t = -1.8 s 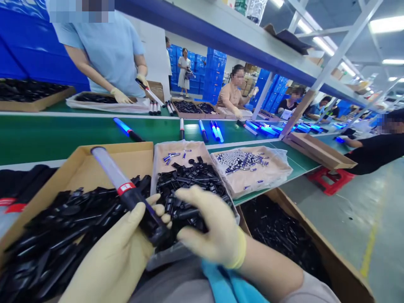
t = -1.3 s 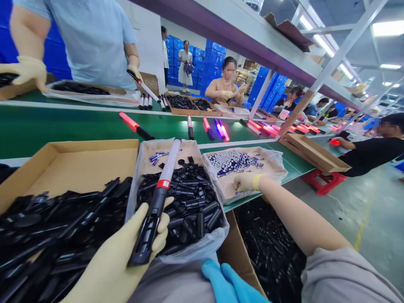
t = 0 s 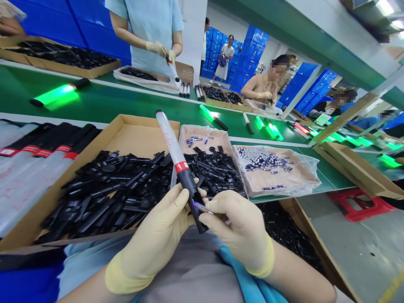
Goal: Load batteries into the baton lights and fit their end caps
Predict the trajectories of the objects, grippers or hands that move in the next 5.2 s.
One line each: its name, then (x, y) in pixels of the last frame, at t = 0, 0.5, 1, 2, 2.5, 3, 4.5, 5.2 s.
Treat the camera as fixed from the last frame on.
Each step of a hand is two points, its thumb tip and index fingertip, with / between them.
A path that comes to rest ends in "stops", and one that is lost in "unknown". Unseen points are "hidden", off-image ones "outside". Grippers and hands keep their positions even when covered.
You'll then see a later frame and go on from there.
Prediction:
baton light with black handle and red label: (182, 168) (184, 168) (180, 164) hidden hidden (196, 164) (183, 177) (61, 187)
small blue battery: (201, 206) (199, 203) (195, 199) hidden hidden (204, 205) hidden hidden
small blue battery: hidden hidden hidden hidden (277, 179) (263, 174) (173, 208) (12, 258)
right hand: (206, 209)/(207, 212) (200, 213)/(203, 214) (198, 221)/(196, 210) (276, 180)/(276, 187) (275, 177)/(277, 181) (264, 180)/(260, 175) (182, 207)/(187, 214) (69, 244)/(8, 251)

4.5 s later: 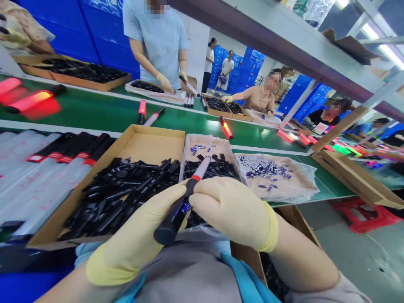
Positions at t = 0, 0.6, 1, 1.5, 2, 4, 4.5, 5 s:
baton light with black handle and red label: (194, 181) (100, 187) (20, 187) (73, 177) hidden hidden hidden hidden
small blue battery: (186, 207) (65, 243) outside (53, 229) hidden hidden hidden hidden
black plastic battery cover: hidden hidden hidden (88, 185) (45, 264) hidden hidden hidden
left hand: (187, 206)/(186, 187) (87, 219)/(92, 200) (26, 245)/(28, 209) (48, 199)/(92, 184) unknown
right hand: (194, 207)/(197, 213) (108, 233)/(67, 235) (147, 173)/(143, 172) (89, 199)/(90, 187) (65, 236)/(38, 258) (217, 146)/(214, 145) (263, 183)/(263, 184) (245, 183)/(242, 181)

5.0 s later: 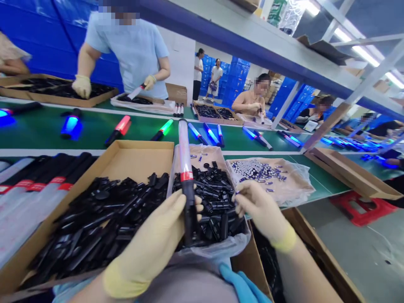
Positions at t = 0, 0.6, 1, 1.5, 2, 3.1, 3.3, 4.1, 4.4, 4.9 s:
baton light with black handle and red label: (187, 178) (186, 186) (180, 188) (191, 187) (199, 193) (193, 194) (193, 194) (188, 194) (186, 195) (179, 201)
small blue battery: (235, 195) (206, 224) (200, 227) (193, 235) hidden hidden hidden hidden hidden hidden
small blue battery: hidden hidden hidden (267, 190) (208, 237) (185, 232) (188, 226) (174, 229) (168, 232) (163, 239)
left hand: (188, 194)/(198, 192) (193, 201)/(201, 194) (188, 203)/(194, 197) (189, 204)/(197, 200) (199, 211)/(194, 189) (188, 208)/(190, 188) (189, 215)/(194, 194) (180, 205)/(184, 187) (178, 208)/(182, 187) (174, 218)/(179, 192)
right hand: (236, 195)/(233, 192) (206, 231)/(208, 228) (208, 263)/(193, 228) (268, 184)/(270, 183) (216, 227)/(204, 227) (190, 248)/(175, 254) (189, 241)/(178, 244) (266, 189)/(268, 187) (262, 191)/(261, 188) (200, 220)/(196, 223)

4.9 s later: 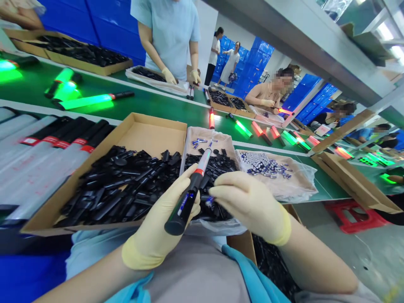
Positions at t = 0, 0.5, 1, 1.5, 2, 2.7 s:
baton light with black handle and red label: (198, 174) (146, 176) (66, 168) (121, 164) (129, 167) (132, 160)
small blue battery: (210, 200) (104, 231) (65, 213) (116, 213) hidden hidden
black plastic battery cover: hidden hidden hidden (121, 197) (124, 224) (127, 211)
left hand: (194, 188)/(198, 167) (131, 187)/(147, 167) (48, 186)/(73, 164) (112, 180)/(132, 166) (121, 187)/(139, 166) (129, 202)/(143, 168)
right hand: (218, 194)/(212, 196) (141, 235)/(102, 233) (155, 171)/(151, 174) (120, 188)/(130, 177) (136, 211)/(136, 200) (133, 205)/(134, 193)

